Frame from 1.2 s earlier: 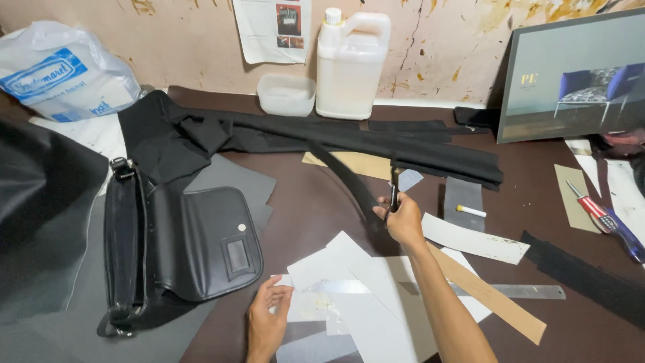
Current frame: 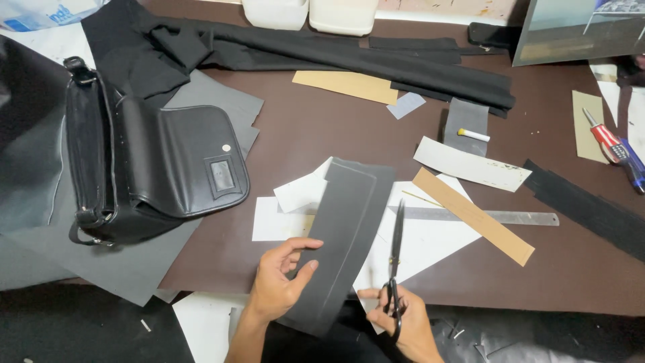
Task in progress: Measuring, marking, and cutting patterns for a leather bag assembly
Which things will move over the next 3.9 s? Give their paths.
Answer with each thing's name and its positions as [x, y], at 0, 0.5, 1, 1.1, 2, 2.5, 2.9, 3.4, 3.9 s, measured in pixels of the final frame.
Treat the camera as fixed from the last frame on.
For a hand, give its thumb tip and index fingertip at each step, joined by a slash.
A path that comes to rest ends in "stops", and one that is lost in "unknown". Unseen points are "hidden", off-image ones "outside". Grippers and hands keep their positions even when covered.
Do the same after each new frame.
black-handled scissors: [394, 267] [460, 244] [397, 259] [374, 272] [355, 265] [355, 264] [357, 263] [367, 256] [366, 257]
dark grey leather piece with marked outline: [338, 242] [344, 219] [313, 199] [286, 188] [297, 194] [297, 195] [297, 195] [305, 204] [305, 205]
left hand: [314, 263]/[321, 248] [356, 324]/[354, 309] [354, 235]/[345, 212] [348, 225]/[332, 199] [348, 227]/[330, 202] [349, 226]/[331, 202] [348, 227]/[333, 202] [356, 238]/[343, 212] [355, 238]/[342, 212]
right hand: [368, 311]/[387, 309] [404, 253]/[425, 265] [370, 278]/[372, 298] [360, 299]/[353, 303] [341, 306]/[345, 310] [339, 297]/[346, 312] [341, 296]/[349, 312] [351, 285]/[353, 295] [348, 281]/[350, 302]

